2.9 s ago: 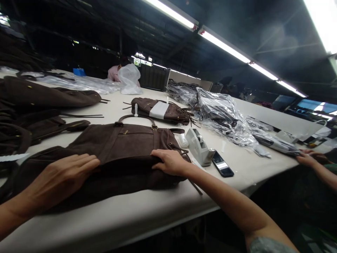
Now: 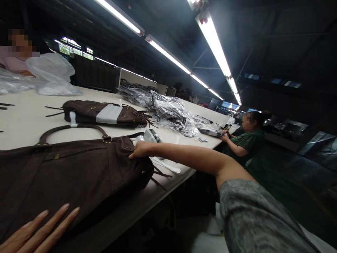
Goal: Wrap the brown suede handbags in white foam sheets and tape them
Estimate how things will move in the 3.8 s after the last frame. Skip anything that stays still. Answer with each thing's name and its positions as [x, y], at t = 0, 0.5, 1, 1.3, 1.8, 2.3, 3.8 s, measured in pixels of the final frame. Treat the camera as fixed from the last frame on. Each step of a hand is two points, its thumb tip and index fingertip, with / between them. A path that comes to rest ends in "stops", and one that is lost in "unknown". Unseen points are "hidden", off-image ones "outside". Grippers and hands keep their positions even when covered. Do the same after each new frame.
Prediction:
brown suede handbag: [66, 184] [64, 183] [65, 176] [77, 167] [70, 162] [61, 167] [74, 168]
right hand: [128, 159]/[134, 155] [139, 169]/[140, 169] [136, 173]/[134, 158] [135, 162]/[137, 163] [133, 147]/[128, 148] [131, 150]/[129, 151] [142, 188]/[142, 162]

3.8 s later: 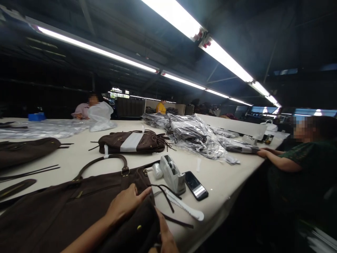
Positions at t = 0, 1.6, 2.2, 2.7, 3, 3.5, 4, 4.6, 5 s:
brown suede handbag: [84, 214] [80, 223] [80, 219] [89, 208] [86, 209] [71, 223] [60, 239] [77, 235] outside
right hand: [149, 247]/[152, 204] [137, 224]/[144, 217] [141, 231]/[144, 208] [139, 190]/[141, 197] [140, 180]/[139, 191] [139, 176]/[139, 185] unknown

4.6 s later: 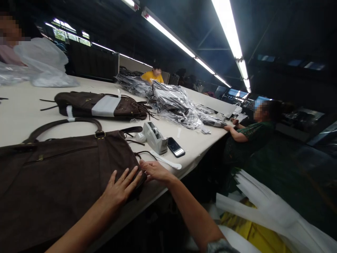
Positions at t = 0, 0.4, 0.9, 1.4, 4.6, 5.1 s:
brown suede handbag: [55, 186] [13, 206] outside [84, 180] [119, 151] [27, 199]
left hand: [125, 189]/[140, 174] [120, 201]/[141, 180] [113, 203]/[136, 179] unknown
right hand: [137, 161]/[137, 171] [140, 175]/[139, 170] [137, 191]/[136, 171] [139, 205]/[137, 184] [115, 139]/[120, 148] [98, 144]/[100, 147]

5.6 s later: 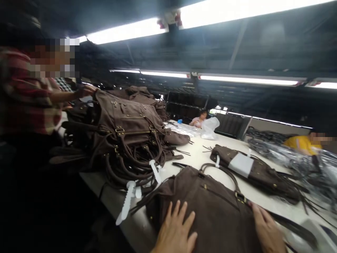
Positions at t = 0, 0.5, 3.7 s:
brown suede handbag: [208, 218] [208, 226] [207, 235]
left hand: [195, 235]/[195, 212] [187, 221]/[192, 206] [173, 203]/[178, 190]
right hand: [253, 206]/[249, 205] [187, 186]/[181, 171] [182, 166]/[183, 167]

